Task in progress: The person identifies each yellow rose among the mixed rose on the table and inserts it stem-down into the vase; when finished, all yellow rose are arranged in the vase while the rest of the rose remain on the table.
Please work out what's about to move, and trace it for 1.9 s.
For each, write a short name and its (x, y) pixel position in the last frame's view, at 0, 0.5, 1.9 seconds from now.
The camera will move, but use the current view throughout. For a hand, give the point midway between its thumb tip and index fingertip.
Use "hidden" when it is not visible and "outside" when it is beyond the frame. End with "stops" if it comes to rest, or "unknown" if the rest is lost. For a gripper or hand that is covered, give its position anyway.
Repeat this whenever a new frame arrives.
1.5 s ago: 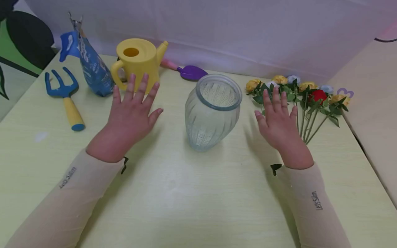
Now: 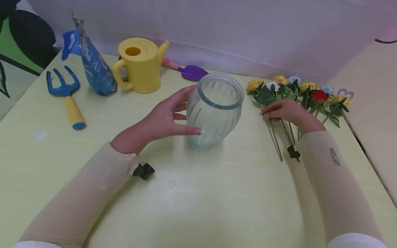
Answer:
yellow rose: (263, 105) (270, 95) (229, 18)
right hand: (257, 114) (260, 97) (225, 26)

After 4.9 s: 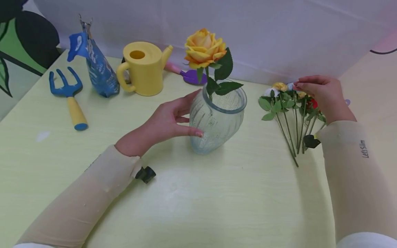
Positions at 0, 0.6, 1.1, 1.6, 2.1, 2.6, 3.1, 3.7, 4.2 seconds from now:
yellow rose: (282, 99) (282, 99) (279, 100) (278, 101) (283, 102) (289, 103) (290, 104) (285, 93) (280, 66)
right hand: (290, 83) (282, 105) (275, 109) (273, 111) (276, 110) (282, 107) (283, 103) (279, 88) (277, 58)

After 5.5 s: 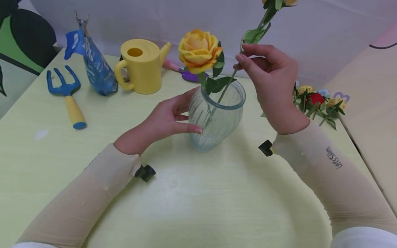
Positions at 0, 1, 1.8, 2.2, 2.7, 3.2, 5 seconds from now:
yellow rose: (249, 45) (232, 60) (230, 60) (230, 61) (230, 64) stops
right hand: (235, 54) (226, 81) (243, 65) (221, 65) (220, 74) (276, 62) unknown

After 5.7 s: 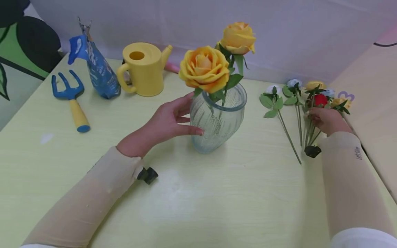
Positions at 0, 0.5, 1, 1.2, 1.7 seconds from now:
yellow rose: (311, 107) (309, 91) (306, 68) (300, 55) (290, 29)

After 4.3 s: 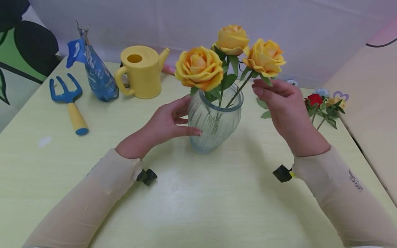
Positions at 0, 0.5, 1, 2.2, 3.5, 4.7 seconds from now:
yellow rose: (329, 114) hidden hidden hidden (320, 55) (252, 61)
right hand: (251, 87) (307, 80) unknown

